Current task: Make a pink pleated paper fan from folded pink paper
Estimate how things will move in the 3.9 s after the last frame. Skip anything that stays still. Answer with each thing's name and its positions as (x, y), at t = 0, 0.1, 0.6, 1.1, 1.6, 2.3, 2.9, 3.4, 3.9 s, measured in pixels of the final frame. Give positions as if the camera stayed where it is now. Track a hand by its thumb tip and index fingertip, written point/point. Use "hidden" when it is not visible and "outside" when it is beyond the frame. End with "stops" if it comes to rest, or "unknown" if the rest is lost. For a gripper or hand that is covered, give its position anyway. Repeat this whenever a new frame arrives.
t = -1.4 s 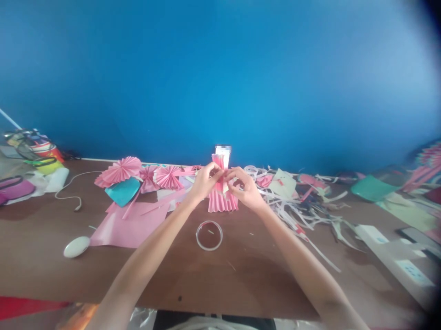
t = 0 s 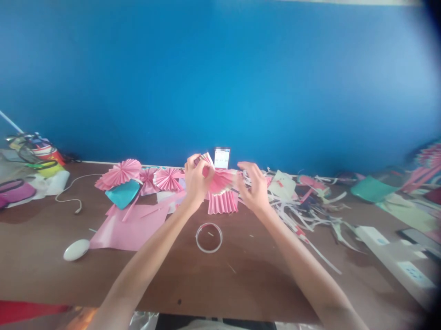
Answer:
pink and cream pleated paper fan: (216, 174) (217, 177) (217, 175) (218, 168) (212, 168) (204, 176) (205, 181) (208, 173) (212, 172)
left hand: (211, 168)/(211, 170) (213, 169)/(212, 172) (214, 167)/(211, 169) (221, 167)/(221, 166) (218, 166)/(217, 172) (202, 159)/(203, 172) (196, 158)/(194, 173) (216, 165)/(211, 166) unknown
right hand: (237, 175)/(234, 167) (223, 186)/(223, 171) (227, 190)/(223, 175) (224, 185)/(223, 174) (223, 187)/(218, 175) (214, 197)/(208, 182) (216, 198)/(210, 184) (223, 189)/(219, 185) (225, 189)/(224, 184)

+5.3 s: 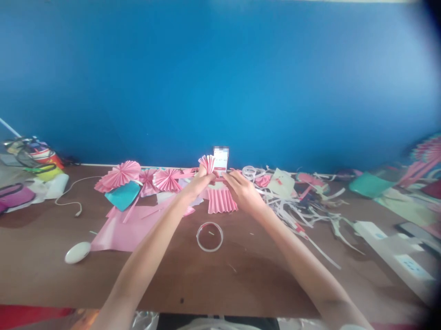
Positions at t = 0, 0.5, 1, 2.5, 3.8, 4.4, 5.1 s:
pink and cream pleated paper fan: (212, 171) (221, 181) (219, 186) (225, 172) (222, 170) (227, 172) (231, 164)
right hand: (229, 183)/(219, 175) (226, 184)/(226, 181) (224, 192)/(228, 174) (231, 185)/(224, 181) (235, 183)/(228, 180) (231, 185)/(226, 175) (238, 178)/(232, 169)

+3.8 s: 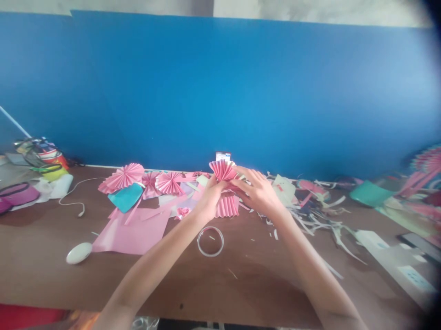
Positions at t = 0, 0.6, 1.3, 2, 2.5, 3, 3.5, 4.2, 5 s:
pink and cream pleated paper fan: (225, 174) (229, 177) (233, 168) (231, 170) (229, 170) (228, 177) (233, 192) (231, 198) (232, 201)
left hand: (231, 182)/(231, 176) (229, 179)/(233, 177) (229, 179)/(229, 172) (229, 175)/(215, 162) (227, 173)/(209, 161) (227, 181)/(219, 160) (232, 191)/(234, 170) (229, 187)/(234, 172) (231, 188)/(238, 175)
right hand: (237, 187)/(230, 184) (233, 189)/(228, 179) (240, 183)/(234, 174) (238, 184)/(233, 178) (236, 184)/(232, 178) (239, 179)/(243, 167) (241, 182)/(240, 173) stops

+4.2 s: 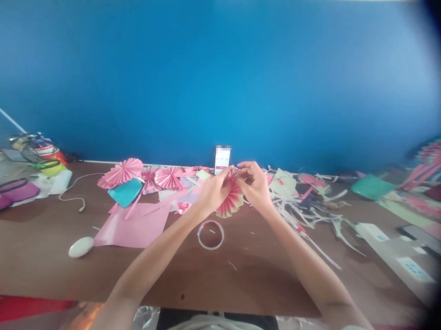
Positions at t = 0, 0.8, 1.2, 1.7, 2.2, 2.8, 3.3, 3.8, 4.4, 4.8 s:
pink and cream pleated paper fan: (231, 192) (232, 195) (232, 196) (232, 196) (232, 195) (227, 181) (217, 177) (212, 173) (222, 177) (216, 181)
left hand: (228, 182)/(234, 166) (231, 183)/(238, 169) (231, 184)/(237, 170) (231, 184)/(238, 171) (230, 183)/(236, 168) (220, 171)/(221, 160) (216, 163)/(211, 155) (206, 162)/(203, 160) (220, 165)/(216, 161) (214, 175)/(210, 160)
right hand: (239, 179)/(238, 169) (238, 178)/(239, 167) (239, 179)/(240, 169) (240, 180)/(241, 174) (243, 181)/(238, 178) (247, 176)/(238, 177) (226, 185)/(233, 189) (224, 188)/(219, 188) (225, 180)/(222, 177) (223, 188)/(223, 195)

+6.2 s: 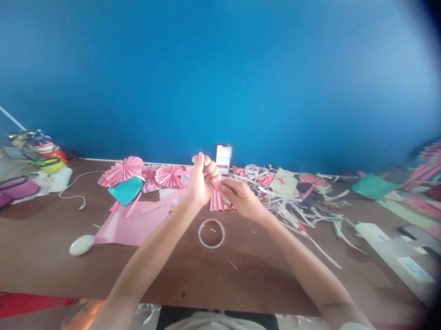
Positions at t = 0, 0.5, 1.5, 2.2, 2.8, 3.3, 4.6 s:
pink and cream pleated paper fan: (215, 182) (214, 188) (218, 177) (231, 168) (239, 168) (240, 166) (230, 180)
left hand: (202, 148)/(205, 167) (200, 156)/(193, 171) (198, 152)/(205, 166) (220, 160)/(216, 163) (233, 171)/(230, 166) (237, 173)/(238, 175) (231, 192)/(233, 185)
right hand: (219, 186)/(225, 198) (222, 189)/(221, 200) (222, 192)/(228, 190) (241, 174)/(244, 173) (245, 170)/(247, 175) (239, 171)/(243, 180) (231, 185)/(229, 172)

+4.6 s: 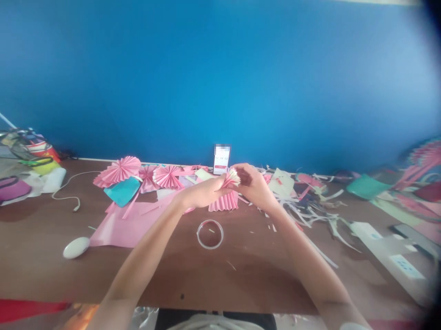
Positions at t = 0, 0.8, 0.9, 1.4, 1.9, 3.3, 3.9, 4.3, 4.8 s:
pink and cream pleated paper fan: (229, 181) (234, 186) (234, 187) (234, 181) (237, 174) (228, 179) (228, 178) (227, 180) (225, 179)
left hand: (231, 192)/(233, 185) (227, 197)/(227, 196) (229, 196)/(228, 197) (232, 187)/(233, 182) (228, 177)/(235, 172) (232, 187)/(232, 189) (230, 174)/(228, 182) (234, 185)/(230, 186) (228, 176)/(221, 186)
right hand: (230, 185)/(229, 172) (229, 200)/(222, 176) (229, 195)/(222, 180) (239, 183)/(239, 181) (242, 178)/(244, 178) (231, 187)/(228, 182) (235, 160)/(235, 160) (226, 147)/(230, 151) (229, 153)/(230, 152)

